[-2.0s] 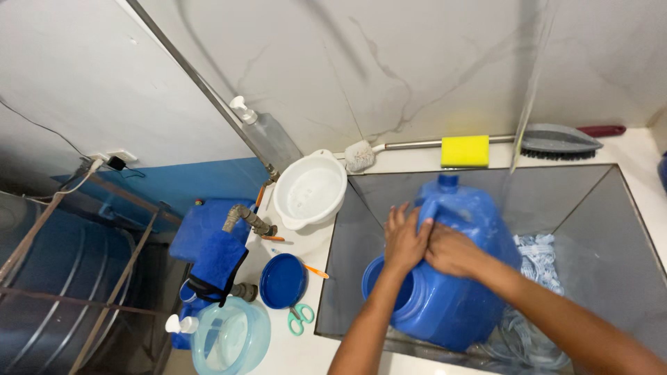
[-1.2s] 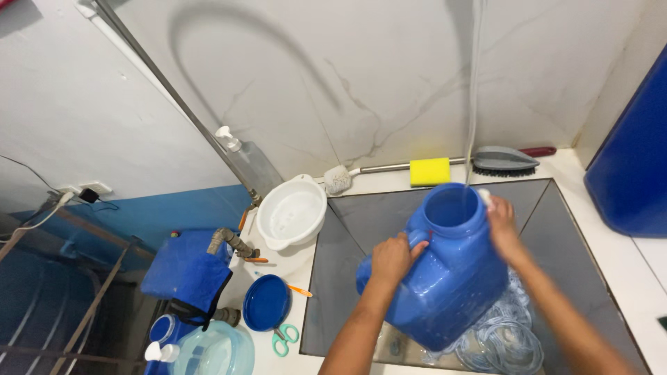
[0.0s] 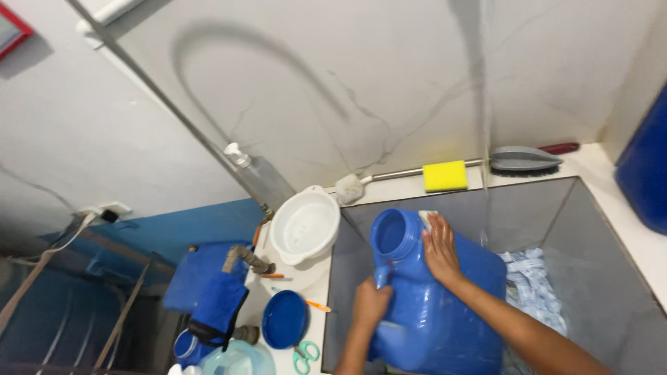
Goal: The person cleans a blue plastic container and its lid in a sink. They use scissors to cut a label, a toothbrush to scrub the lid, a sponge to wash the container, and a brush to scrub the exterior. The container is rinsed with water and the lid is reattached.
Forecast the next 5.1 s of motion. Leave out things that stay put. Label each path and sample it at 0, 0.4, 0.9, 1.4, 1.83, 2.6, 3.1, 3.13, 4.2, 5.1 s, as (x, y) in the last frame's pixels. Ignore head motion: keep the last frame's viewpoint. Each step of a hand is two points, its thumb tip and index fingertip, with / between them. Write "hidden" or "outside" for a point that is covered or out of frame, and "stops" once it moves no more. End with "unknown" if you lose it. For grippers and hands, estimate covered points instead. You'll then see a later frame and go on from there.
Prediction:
blue plastic water container: (438, 302) (421, 290) (432, 293) (486, 281) (502, 269) (425, 294) (424, 291) (423, 291) (420, 298) (419, 291)
small white sponge: (427, 218) (373, 233) (315, 226) stops
grey scrub brush: (523, 160) (523, 160) (523, 160) (523, 160) (523, 160) (473, 295) (432, 263) (435, 254) (453, 275) (432, 336)
left hand: (387, 287)/(379, 287) (378, 287)/(372, 290) (397, 271)/(386, 275) (473, 236)/(465, 218) (500, 225)/(482, 212) (365, 280)/(354, 287) stops
right hand: (428, 240)/(432, 223) (368, 241)/(362, 228) (456, 189)/(449, 194) (482, 177)/(477, 184) (482, 178)/(479, 187) (477, 303)/(476, 280) (433, 274)/(447, 262) (437, 273)/(452, 261) (463, 272)/(460, 252) (432, 332)/(440, 321)

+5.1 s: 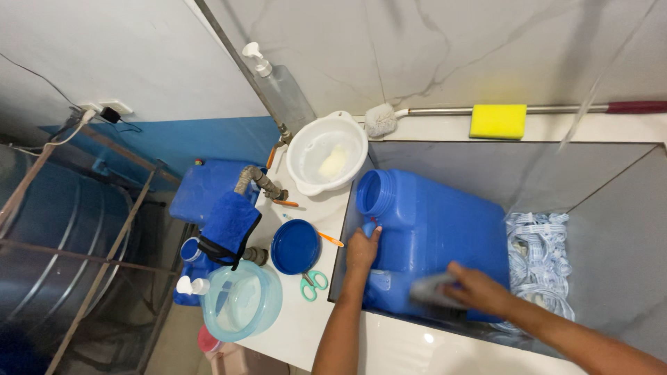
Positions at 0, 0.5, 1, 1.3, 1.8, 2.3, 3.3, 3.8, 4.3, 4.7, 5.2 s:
blue plastic water container: (435, 247) (432, 249) (437, 248) (436, 249) (440, 249) (493, 254) (448, 257) (450, 249) (460, 255) (480, 254) (513, 253)
grey scrub brush: (438, 292) (437, 227) (448, 222) (492, 225) (506, 258) (565, 189) (514, 264) (471, 234) (536, 234) (619, 114) (660, 109)
left hand: (380, 227)/(364, 236) (380, 227)/(365, 234) (382, 226)/(366, 234) (382, 227)/(367, 236) (383, 227)/(367, 235) (436, 222)/(425, 224) (394, 224)/(376, 194) (396, 217)/(385, 184) (405, 222)/(391, 189) (429, 222)/(416, 183) (519, 208)/(504, 175)
right hand: (442, 290)/(452, 281) (441, 244)/(458, 233) (449, 238)/(467, 229) (484, 234)/(499, 231) (496, 257)/(503, 256) (560, 204)/(580, 191) (504, 262)/(515, 231) (472, 256)/(483, 220) (527, 244)/(547, 218) (634, 117)/(629, 86) (549, 141)/(537, 153)

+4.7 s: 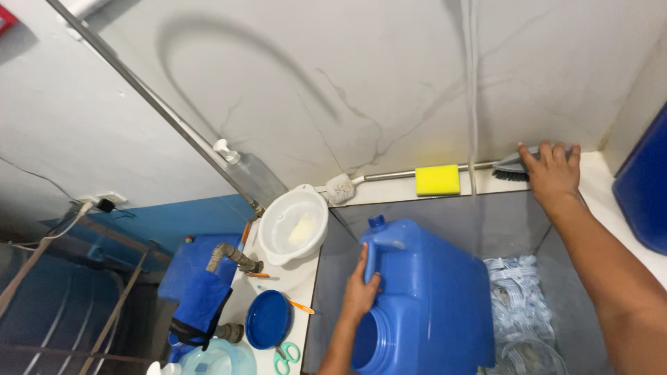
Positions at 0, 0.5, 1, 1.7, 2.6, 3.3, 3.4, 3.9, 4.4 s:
blue plastic water container: (425, 299) (451, 295) (478, 288) (427, 324) (407, 333) (369, 319) (371, 317) (365, 314) (361, 315)
grey scrub brush: (516, 167) (541, 162) stops
mint-handled scissors: (285, 356) (285, 356) (285, 356) (285, 356) (441, 190) (557, 287) (554, 287) (536, 272) (531, 284)
left hand: (378, 273)/(364, 240) (446, 253)/(433, 226) (457, 233)/(434, 221) (411, 321)/(404, 305) (378, 329)/(369, 325) (262, 304)/(262, 290) (260, 298)/(262, 286) (254, 298)/(255, 285) (248, 298)/(252, 290)
right hand: (532, 166)/(520, 143) (464, 193)/(459, 204) (476, 184)/(473, 194) (352, 289)/(353, 290) (448, 190)/(451, 195) (572, 298)/(557, 270) (571, 301)/(557, 271) (553, 280)/(535, 257) (542, 302)/(542, 283)

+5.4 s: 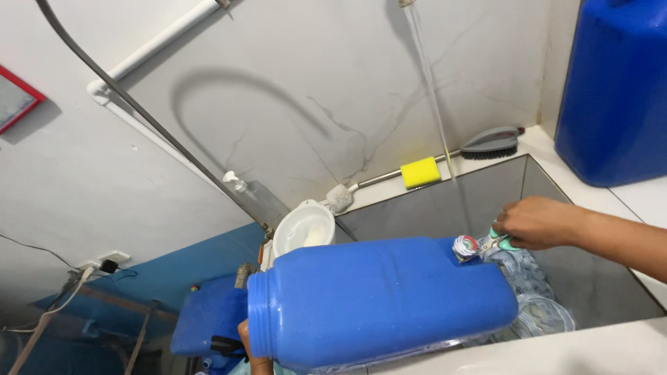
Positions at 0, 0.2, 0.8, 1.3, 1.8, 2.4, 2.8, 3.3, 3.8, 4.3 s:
blue plastic water container: (380, 302) (377, 294) (376, 292) (397, 295) (401, 282) (463, 254) (457, 250) (480, 246) (460, 248) (454, 251)
mint-handled scissors: (494, 242) (479, 241) (455, 222) (452, 226) (513, 208) (607, 212) stops
printed plastic seal label: (465, 246) (465, 246) (449, 228) hidden hidden hidden hidden hidden hidden hidden
left hand: (270, 314)/(272, 318) (270, 314)/(271, 307) (276, 310)/(272, 297) (306, 316)/(293, 314) (321, 304)/(311, 302) (438, 237)/(419, 237) (433, 221)/(419, 223) (472, 208)/(454, 194) (438, 215)/(431, 220) (400, 252)/(390, 257)
right hand: (511, 245)/(500, 234) (502, 249)/(495, 236) (462, 232)/(460, 225) (460, 231)/(457, 228) (512, 217)/(525, 225) (475, 171)/(479, 180) (436, 165)/(434, 174) (434, 159)/(430, 170) (440, 215)/(436, 189) (437, 217)/(435, 188)

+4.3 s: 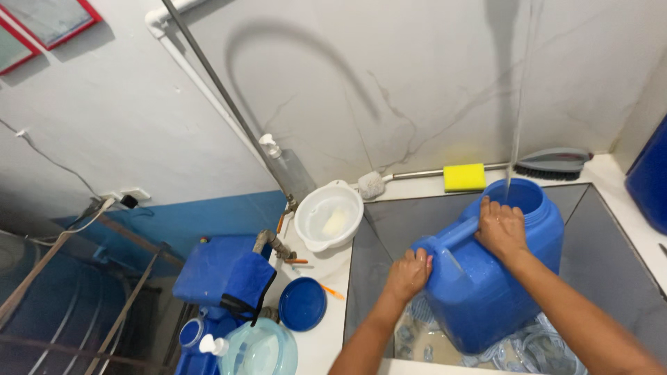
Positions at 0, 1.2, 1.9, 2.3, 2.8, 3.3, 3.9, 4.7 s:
blue plastic water container: (490, 271) (484, 266) (483, 268) (487, 261) (483, 264) (445, 210) (429, 237) (489, 232)
left hand: (429, 256)/(418, 258) (423, 250)/(415, 254) (415, 253)/(409, 255) (401, 227)/(403, 241) (419, 253)/(414, 261) (358, 267)/(379, 267) (329, 279)/(345, 274) (369, 186)/(362, 167)
right hand: (480, 230)/(486, 199) (477, 226)/(484, 196) (470, 227)/(476, 198) (473, 222)/(485, 195) (463, 218)/(478, 196) (471, 131)/(491, 104) (486, 137)/(505, 127) (537, 224)/(540, 212)

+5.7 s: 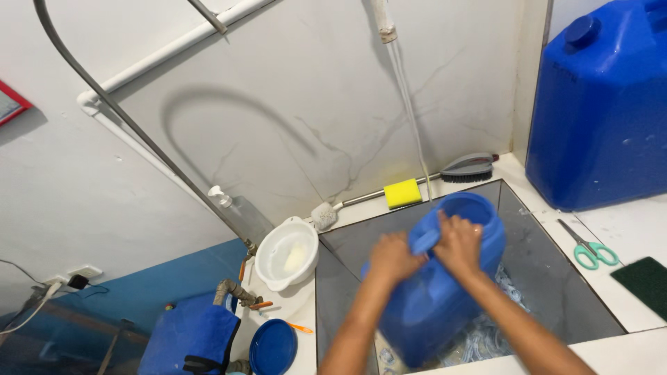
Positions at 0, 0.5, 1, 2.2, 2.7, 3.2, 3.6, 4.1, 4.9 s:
blue plastic water container: (436, 279) (441, 286) (401, 296) (380, 293) (383, 292) (374, 289) (382, 288) (426, 286) (456, 268)
dark green scouring pad: (643, 284) (636, 279) (570, 243) (420, 189) (449, 222) (477, 255) (499, 281) (626, 292) hidden
left hand: (420, 256)/(402, 236) (419, 261)/(407, 256) (337, 310)/(336, 271) (297, 372)/(291, 347) (308, 365)/(301, 339) (308, 366)/(298, 335) (321, 350)/(312, 317) (392, 292)/(382, 261) (447, 232)/(429, 214)
right hand: (436, 240)/(441, 214) (613, 302)/(620, 269) (576, 230)/(571, 247) (436, 187)/(422, 205) (449, 195)/(432, 214) (436, 193)/(421, 208) (491, 261)/(484, 266) (520, 239)/(513, 223) (420, 193)/(414, 200)

